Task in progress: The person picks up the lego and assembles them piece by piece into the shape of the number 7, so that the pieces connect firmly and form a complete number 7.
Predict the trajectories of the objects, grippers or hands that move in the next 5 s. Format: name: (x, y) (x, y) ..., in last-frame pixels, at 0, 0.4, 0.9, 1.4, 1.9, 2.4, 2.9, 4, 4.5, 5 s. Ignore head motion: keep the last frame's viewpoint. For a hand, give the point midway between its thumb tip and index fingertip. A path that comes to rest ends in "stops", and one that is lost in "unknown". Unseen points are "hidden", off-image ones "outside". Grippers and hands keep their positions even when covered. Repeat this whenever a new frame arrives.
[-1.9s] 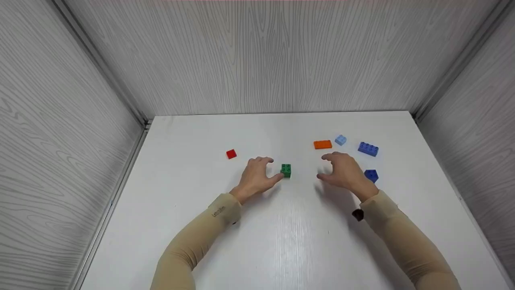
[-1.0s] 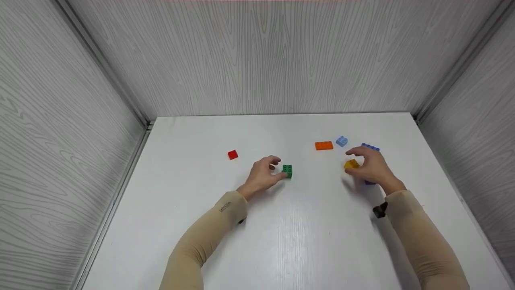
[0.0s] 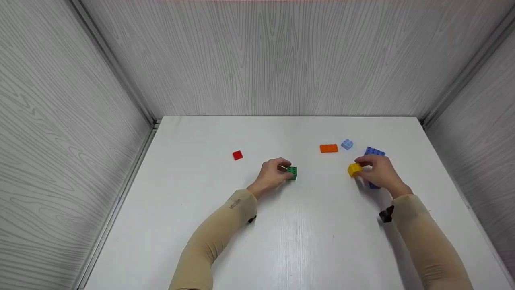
yellow square lego brick: (354, 169) (353, 169) (350, 168) (345, 164) (335, 163) (324, 163) (311, 164) (294, 167) stops
right hand: (351, 163) (350, 163) (347, 162) (342, 159) (332, 159) (321, 159) (306, 160) (289, 162) stops

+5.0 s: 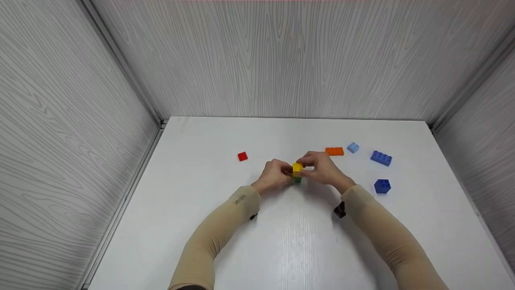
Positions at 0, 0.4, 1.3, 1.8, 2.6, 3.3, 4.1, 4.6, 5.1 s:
dark blue square lego brick: (382, 186) (382, 186) (382, 186) (382, 186) (382, 186) (382, 186) (381, 185) (377, 183) (370, 179)
right hand: (292, 165) (292, 165) (298, 164) (315, 163) (351, 167) (373, 173) (377, 180) (375, 178) (368, 175)

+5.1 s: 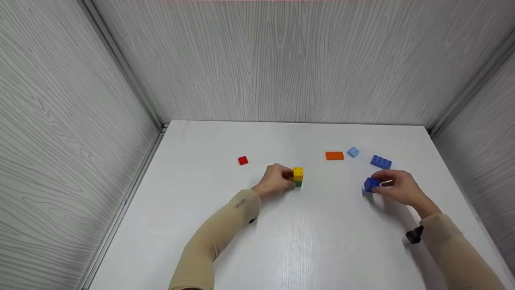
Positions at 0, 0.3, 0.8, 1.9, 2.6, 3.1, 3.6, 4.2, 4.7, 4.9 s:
dark blue square lego brick: (371, 184) (364, 182) (348, 177) (315, 170) (302, 168) stops
right hand: (368, 180) (361, 176) (344, 172) (311, 165) (298, 164) stops

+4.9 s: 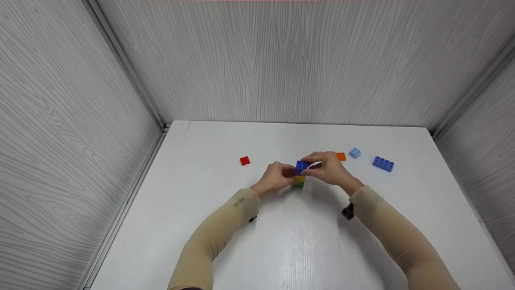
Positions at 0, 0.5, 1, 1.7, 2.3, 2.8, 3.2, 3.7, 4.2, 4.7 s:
orange rectangular lego plate: (341, 156) (341, 156) (341, 156) (335, 157) (336, 157) (335, 157) (333, 156) (333, 157) (332, 156) (326, 152)
right hand: (297, 163) (297, 164) (297, 164) (329, 155) (333, 154) (333, 154) (334, 154) (334, 155) (332, 153) (327, 150)

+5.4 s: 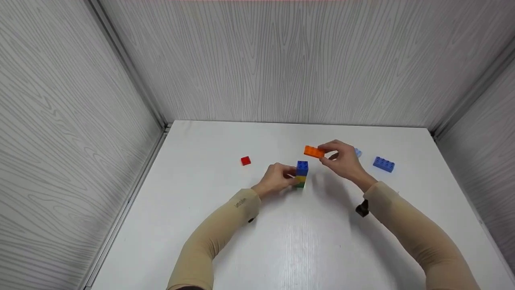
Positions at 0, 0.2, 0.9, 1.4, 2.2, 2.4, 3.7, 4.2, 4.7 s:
orange rectangular lego plate: (314, 152) (310, 153) (300, 160) (298, 163) stops
left hand: (296, 172) (296, 172) (296, 165) (295, 159) (293, 161) (293, 161) (291, 160) (276, 162) (260, 160)
right hand: (314, 150) (311, 151) (301, 157) (299, 159) stops

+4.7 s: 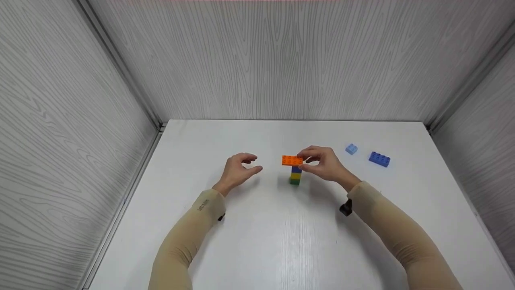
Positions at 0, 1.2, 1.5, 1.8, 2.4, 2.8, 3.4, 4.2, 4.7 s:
small red lego piece: hidden (242, 158) (241, 158) (241, 159) (254, 158) (260, 158) (276, 158) stops
left hand: (256, 158) (241, 153) (241, 153) (241, 153) (254, 153) (261, 154) (278, 154) (281, 154) (283, 153)

